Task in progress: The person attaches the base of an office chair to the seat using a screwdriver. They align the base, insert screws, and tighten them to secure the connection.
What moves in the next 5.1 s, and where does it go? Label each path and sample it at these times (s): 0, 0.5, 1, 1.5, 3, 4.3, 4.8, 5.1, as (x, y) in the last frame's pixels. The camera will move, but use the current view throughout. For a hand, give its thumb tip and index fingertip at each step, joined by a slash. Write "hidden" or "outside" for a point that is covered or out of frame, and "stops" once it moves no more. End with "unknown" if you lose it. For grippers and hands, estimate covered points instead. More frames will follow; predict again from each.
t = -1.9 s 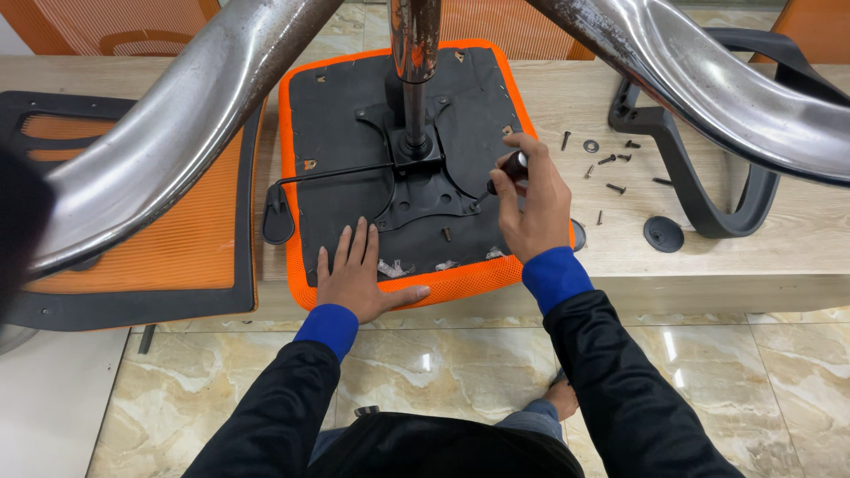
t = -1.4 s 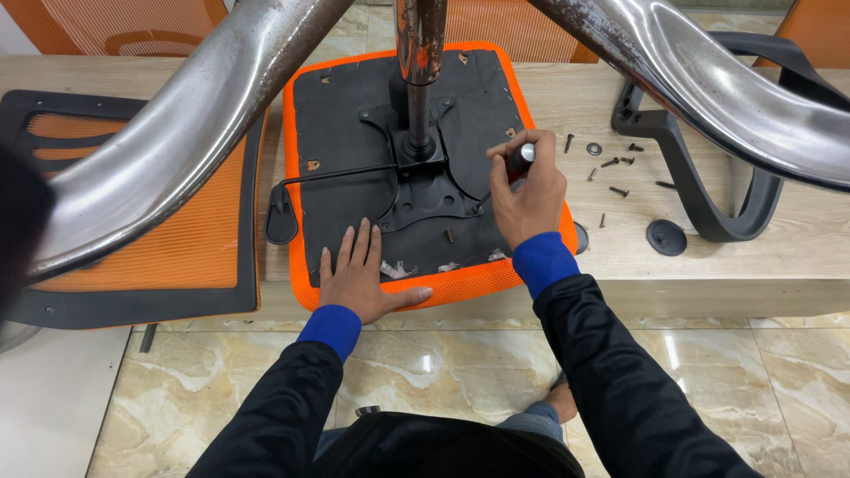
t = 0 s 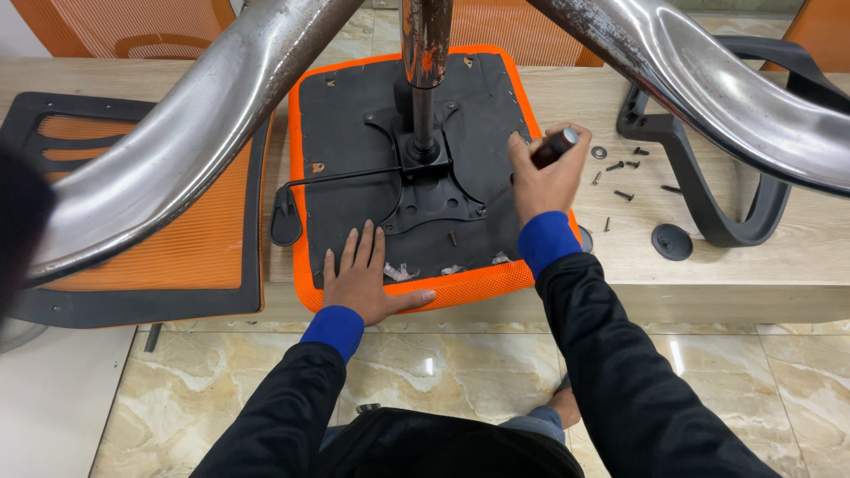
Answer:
screwdriver with dark red handle: (533, 165) (521, 169) (515, 170) (509, 173) (506, 179) (518, 177) (513, 176) (512, 182)
right hand: (515, 137)/(546, 131) (509, 141)/(525, 150) (553, 137)/(518, 141) (540, 138)/(510, 148) (531, 141)/(506, 151) (558, 145)/(513, 151) (549, 140)/(511, 152) (545, 141)/(519, 151)

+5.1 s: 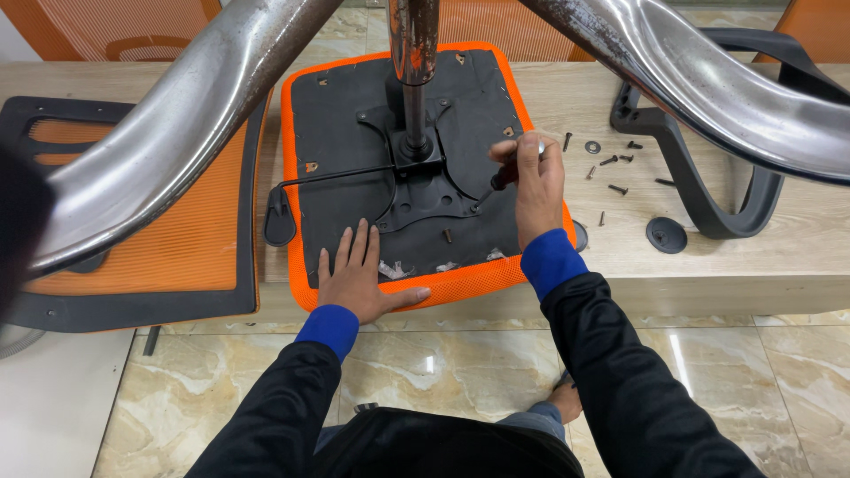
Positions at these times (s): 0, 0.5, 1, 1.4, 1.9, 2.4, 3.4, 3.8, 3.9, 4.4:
right hand: (537, 135)/(512, 146) (527, 146)/(508, 150) (531, 147)/(513, 158) (556, 148)/(514, 152) (539, 151)/(504, 156) (536, 145)/(513, 150) (552, 146)/(514, 149) (550, 148)/(522, 153) (560, 148)/(522, 152) (511, 148)/(499, 151)

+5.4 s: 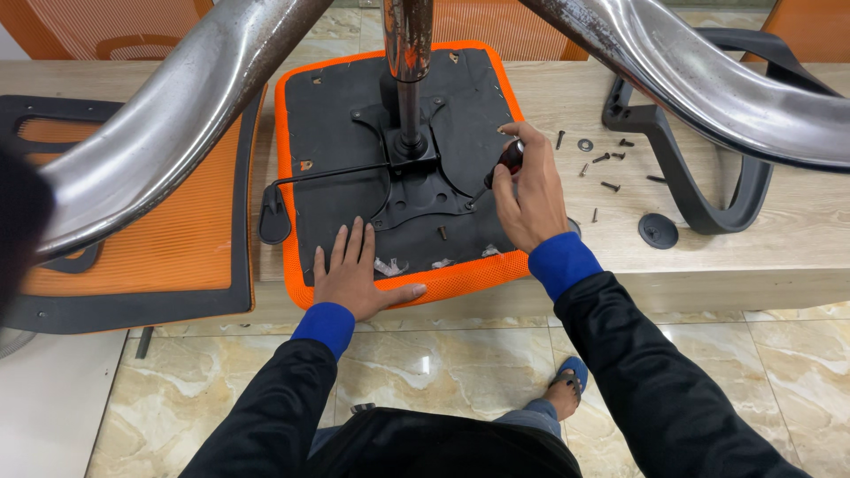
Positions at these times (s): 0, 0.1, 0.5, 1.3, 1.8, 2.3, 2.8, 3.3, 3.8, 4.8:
right hand: (494, 169)/(504, 128) (490, 171)/(499, 129) (491, 172)/(505, 130) (504, 169)/(519, 130) (497, 169)/(508, 132) (484, 162)/(490, 124) (500, 159)/(508, 106) (501, 164)/(513, 113) (498, 166)/(514, 122) (500, 176)/(520, 131)

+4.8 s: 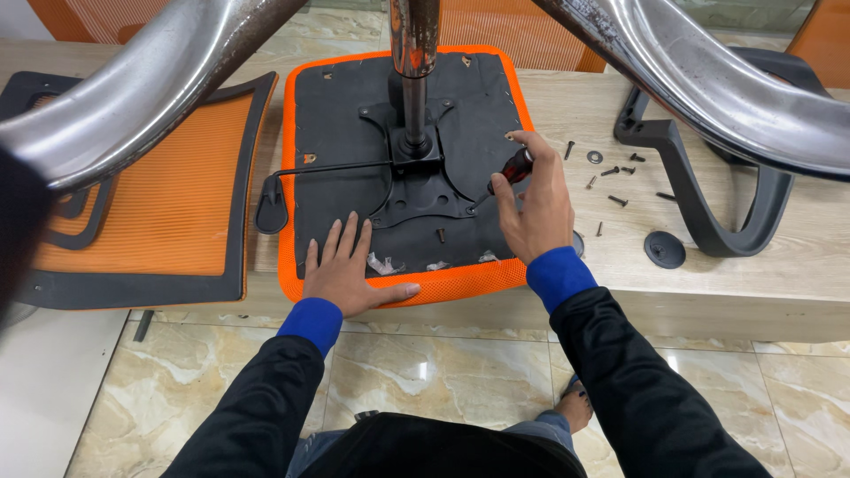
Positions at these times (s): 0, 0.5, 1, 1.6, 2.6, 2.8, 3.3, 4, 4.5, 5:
screwdriver with dark red handle: (506, 175) (514, 174) (519, 173) (517, 252) (354, 106) (359, 145) (351, 123) (349, 153) (342, 131) (339, 124)
right hand: (501, 180)/(521, 135) (510, 175)/(538, 126) (515, 169)/(549, 123) (516, 254)/(519, 264) (358, 145)/(358, 94) (359, 155)/(360, 135) (343, 142)/(351, 130) (346, 153)/(353, 139) (338, 137)/(344, 124) (340, 138)/(343, 123)

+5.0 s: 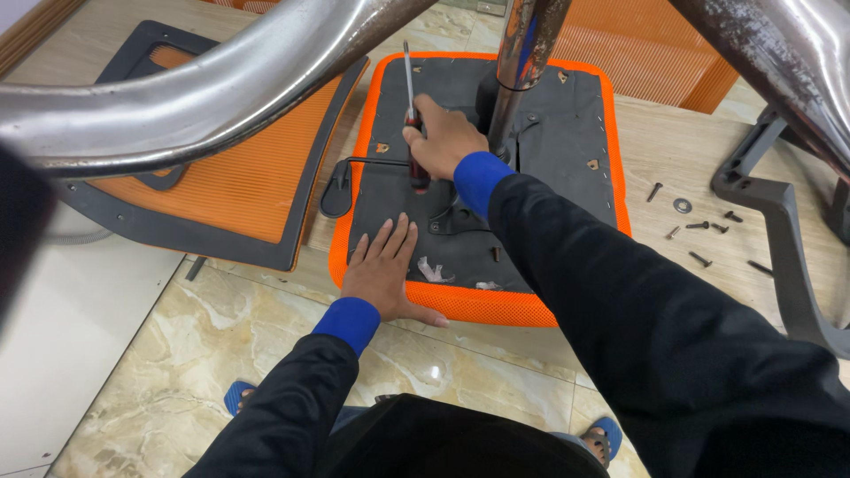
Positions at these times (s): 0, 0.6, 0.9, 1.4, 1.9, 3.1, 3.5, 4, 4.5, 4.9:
screwdriver with dark red handle: (414, 122) (432, 94) (406, 166) (434, 160) (440, 216) (494, 240) (497, 240) (484, 246) (470, 247) (466, 253)
short dark bolt: (494, 254) (494, 254) hidden hidden hidden hidden hidden hidden (446, 263) (443, 257)
left hand: (443, 335)/(412, 226) (444, 334)/(412, 226) (444, 333)/(411, 225) (443, 334)/(412, 224) (444, 330)/(412, 224) (435, 330)/(414, 223) (433, 328)/(415, 223) (440, 291)/(434, 252) (446, 274)/(442, 247) (445, 263)/(439, 247)
right hand: (412, 137)/(418, 121) (424, 119)/(432, 102) (406, 183)/(411, 167) (430, 172)/(436, 154) (438, 205)/(447, 181) (480, 259)/(497, 242) (486, 259)/(499, 246) (463, 265)/(472, 254) (448, 261)/(455, 250) (449, 259)/(452, 247)

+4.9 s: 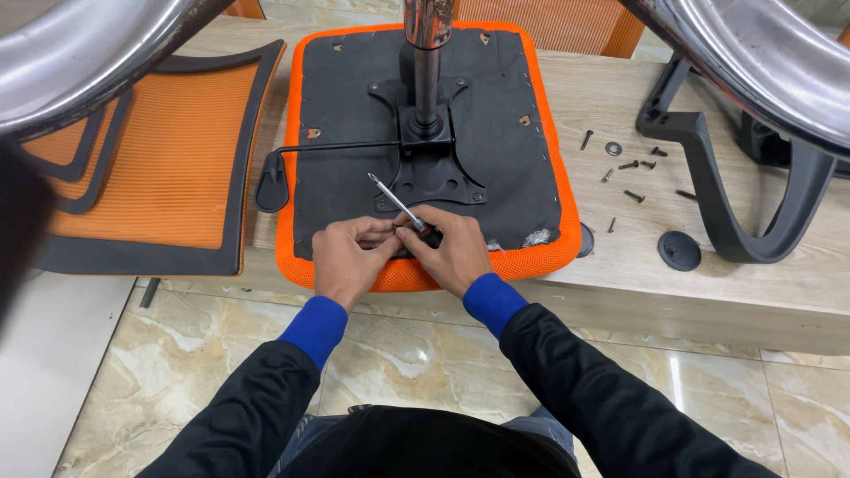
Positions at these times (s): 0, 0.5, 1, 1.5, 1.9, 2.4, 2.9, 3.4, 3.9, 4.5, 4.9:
screwdriver with dark red handle: (416, 223) (485, 200) (476, 210) (477, 209) (477, 212) (464, 213) (604, 205) (581, 180) (480, 196) (477, 207) (452, 200)
short dark bolt: (394, 231) (377, 202) (382, 201) (392, 201) (390, 203) (389, 203) (387, 202) (386, 201) (386, 201) (386, 201) hidden
left hand: (399, 238)/(390, 224) (374, 207)/(369, 196) (376, 199)/(372, 193) (388, 201)/(374, 193) (388, 203)/(375, 194) (387, 200)/(379, 193) (387, 211)/(381, 188) (384, 221)/(381, 187) stops
right hand: (399, 232)/(402, 220) (459, 208)/(464, 210) (459, 224)/(465, 221) (459, 224)/(466, 221) (459, 225)/(465, 224) (455, 219)/(451, 218) (587, 192)/(586, 193) (576, 163)/(577, 159) (476, 206)/(483, 186) (478, 237)/(474, 212) (455, 212)/(467, 190)

